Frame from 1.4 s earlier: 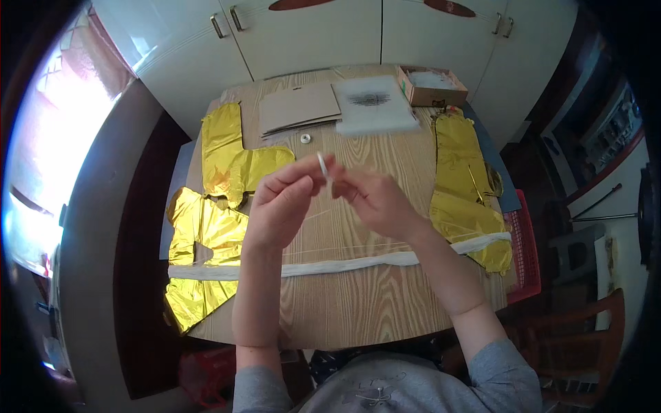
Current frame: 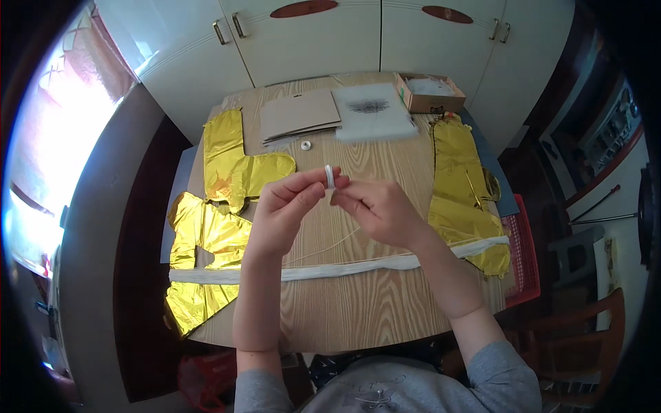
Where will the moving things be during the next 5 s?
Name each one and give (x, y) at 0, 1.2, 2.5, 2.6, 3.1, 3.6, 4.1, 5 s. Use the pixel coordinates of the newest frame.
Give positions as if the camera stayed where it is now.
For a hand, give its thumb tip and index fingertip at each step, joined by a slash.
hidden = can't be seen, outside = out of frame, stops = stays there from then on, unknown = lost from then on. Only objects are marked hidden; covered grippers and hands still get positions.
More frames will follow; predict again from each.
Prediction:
white ribbon strand (coil): (329, 177) (332, 172) (328, 170) (338, 186) (334, 185) (330, 182) (342, 194) (344, 180)
left hand: (320, 185)/(336, 180) (323, 187)/(338, 171) (324, 185)/(336, 173) (326, 195)/(340, 187) (324, 194)/(339, 183) (319, 194)/(335, 176) (336, 203)/(350, 194) (342, 198)/(344, 184)
right hand: (338, 200)/(340, 200) (340, 206)/(341, 205) (341, 199)/(340, 197) (354, 192)/(355, 189) (352, 200)/(350, 197) (342, 196)/(343, 194) (352, 189)/(349, 185) (345, 190)/(362, 183)

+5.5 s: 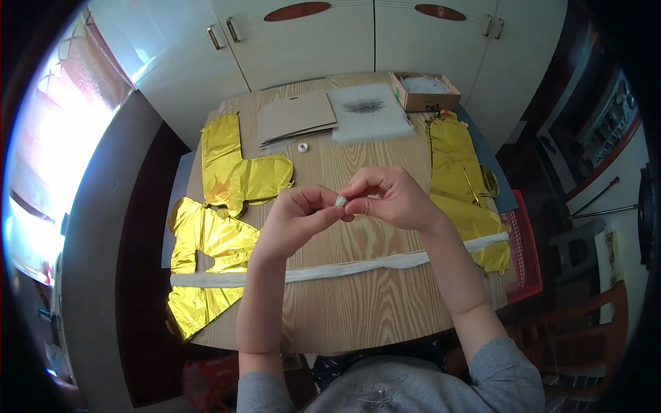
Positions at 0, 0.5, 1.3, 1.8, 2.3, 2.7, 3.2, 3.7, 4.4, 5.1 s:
white ribbon strand (coil): (341, 202) (335, 212) (318, 160) (313, 147) stops
left hand: (341, 210)/(344, 206) (339, 215)/(340, 210) (332, 203)/(327, 193) (235, 167)/(235, 170) (223, 172)/(227, 172) (225, 169)/(230, 172) (224, 172)/(229, 174) (232, 168)/(237, 169) (276, 177)/(280, 177) (306, 192)/(307, 188)
right hand: (348, 210)/(343, 201) (346, 213)/(335, 205) (351, 200)/(344, 197) (324, 142)/(324, 142) (321, 140)/(321, 143) (324, 139)/(325, 145) (313, 153)/(310, 134) (322, 142)/(323, 124) (355, 256)/(356, 254) (351, 260)/(354, 254)

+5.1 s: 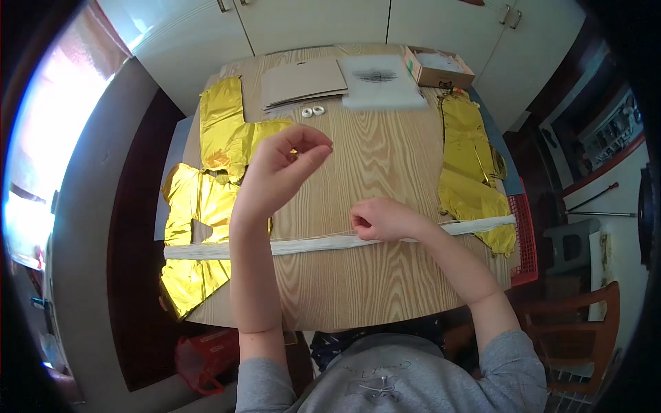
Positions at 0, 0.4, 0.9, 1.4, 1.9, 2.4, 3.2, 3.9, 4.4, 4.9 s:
white ribbon strand (coil): hidden (364, 193) (391, 191) (358, 143) (359, 175) (371, 177) (347, 179) (360, 135) (377, 188) (362, 148)
left hand: (325, 152)/(326, 149) (351, 208)/(347, 193) (371, 183)/(379, 188) (296, 124)/(291, 117) (313, 133)/(313, 129) (331, 172)/(341, 172) (340, 182)/(358, 174) (356, 155)/(369, 141) (367, 190)/(380, 183) (360, 167)/(374, 155)
right hand: (361, 231)/(363, 225) (370, 195)/(367, 191) (375, 223)/(364, 211) (409, 168)/(396, 186) (387, 205)/(381, 211) (394, 186)/(384, 188) (375, 180)/(371, 182) (375, 191)/(373, 194) (395, 160)/(390, 162) (375, 185)/(374, 180)

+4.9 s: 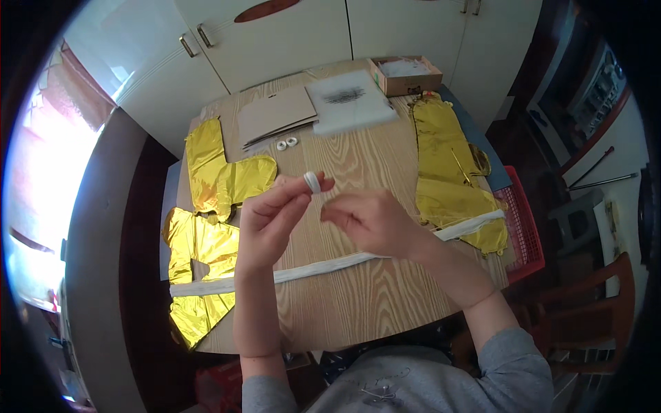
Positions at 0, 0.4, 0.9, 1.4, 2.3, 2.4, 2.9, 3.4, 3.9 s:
white ribbon strand (coil): (312, 183) (316, 183) (327, 222) (322, 188) (336, 207) (332, 206) (318, 183) (339, 211) (308, 152)
left hand: (312, 201)/(323, 188) (313, 199)/(323, 188) (314, 231)/(331, 223) (317, 200)/(327, 185) (335, 221)/(344, 209) (333, 219)/(343, 205) (318, 196)/(327, 178) (329, 216)/(333, 213) (268, 171)/(266, 164)
right hand: (330, 215)/(330, 210) (328, 233)/(331, 228) (342, 201)/(342, 200) (334, 224)/(335, 221) (344, 197)/(344, 195) (340, 198)/(337, 198) (343, 205)/(334, 198) (348, 207)/(338, 203) (310, 145)/(308, 145)

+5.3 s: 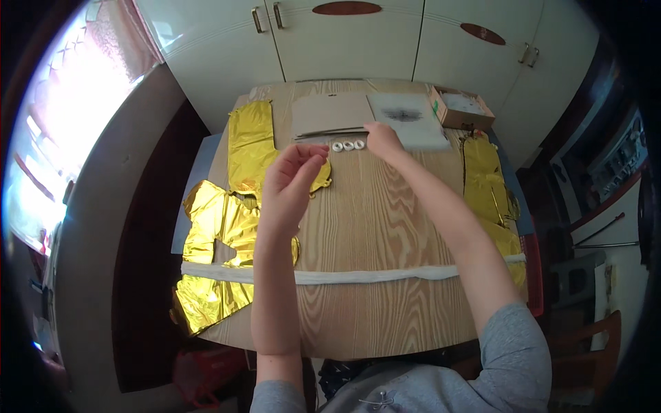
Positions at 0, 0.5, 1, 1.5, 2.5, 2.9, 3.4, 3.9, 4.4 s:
white ribbon strand (coil): hidden hidden hidden (417, 241) (415, 215) (417, 225) (424, 201) (407, 207) (419, 196)
left hand: (317, 158)/(324, 154) (344, 170)/(348, 167) (368, 193)/(369, 189) (411, 245)/(407, 243) (384, 232)/(389, 235) (406, 232)/(417, 227) (415, 224)/(426, 213) (398, 215)/(398, 197) (411, 210)/(407, 197)
right hand: (368, 134)/(366, 131) (380, 263)/(379, 259) (379, 265)/(379, 262) (418, 243)/(411, 233) (435, 208)/(431, 208) (432, 225)/(429, 223) (421, 227)/(424, 226) (425, 216)/(423, 216) (440, 220)/(436, 220)

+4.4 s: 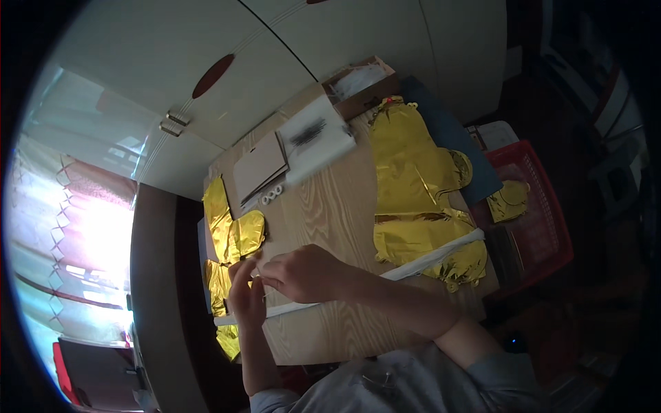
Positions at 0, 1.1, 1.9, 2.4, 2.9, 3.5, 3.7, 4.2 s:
white ribbon strand (coil): (255, 268) (276, 286) (276, 307) (281, 294) (277, 298) (276, 289) (281, 292) (284, 298)
left hand: (258, 278)/(257, 266) (273, 294)/(279, 292) (272, 312)/(275, 309) (281, 300)/(287, 294) (278, 306)/(281, 300) (276, 299)/(280, 286) (285, 300)/(288, 289) (288, 301)/(294, 300)
right hand: (268, 284)/(277, 279) (291, 304)/(292, 302) (287, 302)/(286, 299) (285, 304)/(286, 303) (288, 302)/(289, 303) (288, 304)/(285, 301) (285, 298)/(281, 296) (282, 299)/(281, 297)

